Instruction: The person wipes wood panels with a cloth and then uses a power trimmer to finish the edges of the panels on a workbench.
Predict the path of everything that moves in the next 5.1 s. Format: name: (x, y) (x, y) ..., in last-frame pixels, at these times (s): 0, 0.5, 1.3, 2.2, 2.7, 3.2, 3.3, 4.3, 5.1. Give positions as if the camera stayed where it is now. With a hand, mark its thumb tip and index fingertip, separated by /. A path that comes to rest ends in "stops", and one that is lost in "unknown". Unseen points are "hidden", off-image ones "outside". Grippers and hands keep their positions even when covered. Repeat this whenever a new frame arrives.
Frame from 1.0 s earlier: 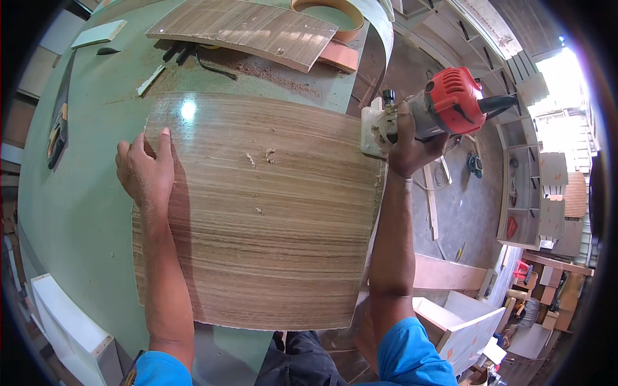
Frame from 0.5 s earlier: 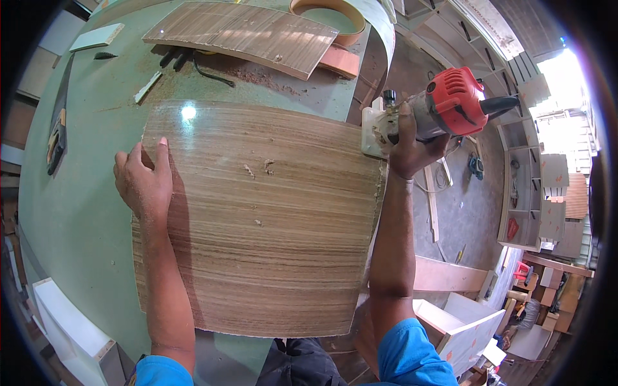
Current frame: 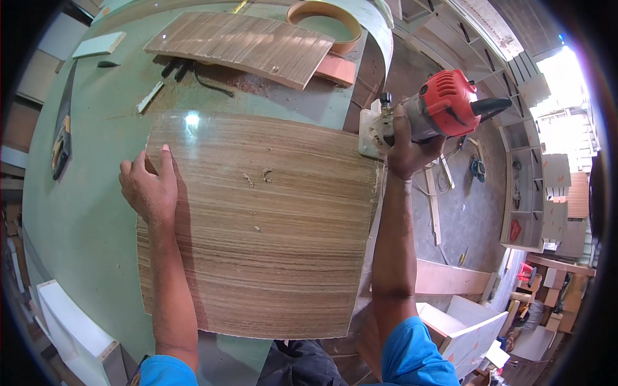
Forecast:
red power trimmer: (433, 111) (485, 245) (466, 317) (351, 373) (361, 378) (370, 358) (373, 354) (408, 266) (423, 199)
large square wood-grain panel: (259, 222) (261, 232) (248, 236) (246, 208) (251, 210) (251, 214) (252, 213) (251, 215) (247, 216)
left hand: (166, 149)/(142, 154) (368, 168)/(344, 126) (307, 338)/(338, 327) (172, 139)/(145, 145) (172, 141)/(147, 147) (170, 147)/(149, 152) (171, 146)/(149, 153) (170, 147)/(150, 157) (170, 152)/(152, 162)
right hand: (400, 112)/(433, 106) (464, 238)/(478, 231) (445, 315)/(464, 304) (350, 361)/(353, 339) (320, 369)/(363, 343) (327, 350)/(365, 318) (327, 349)/(374, 313) (367, 262)/(404, 243) (384, 193)/(422, 182)

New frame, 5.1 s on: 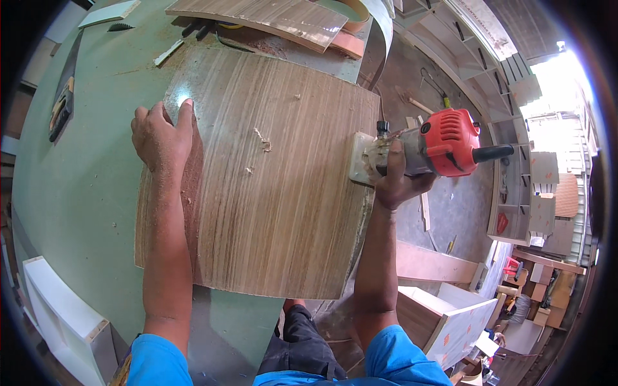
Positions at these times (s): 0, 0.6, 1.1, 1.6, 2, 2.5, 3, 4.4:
red power trimmer: (431, 148) (430, 106) (424, 88) (427, 77) (425, 72) (425, 70) (425, 69) (449, 318)
large square wood-grain panel: (259, 172) (258, 168) (257, 166) (258, 162) (258, 160) (258, 158) (259, 159) (434, 347)
left hand: (188, 103)/(165, 115) (187, 106)/(161, 113) (186, 106)/(159, 111) (185, 108)/(158, 111) (185, 109)/(157, 111) (185, 109)/(158, 111) (186, 109)/(158, 109) (464, 334)/(467, 316)
right hand: (397, 142)/(428, 135) (399, 102)/(429, 97) (398, 83)/(427, 77) (396, 73)/(428, 71) (398, 69)/(425, 65) (398, 66)/(426, 63) (395, 64)/(426, 63) (425, 336)/(455, 311)

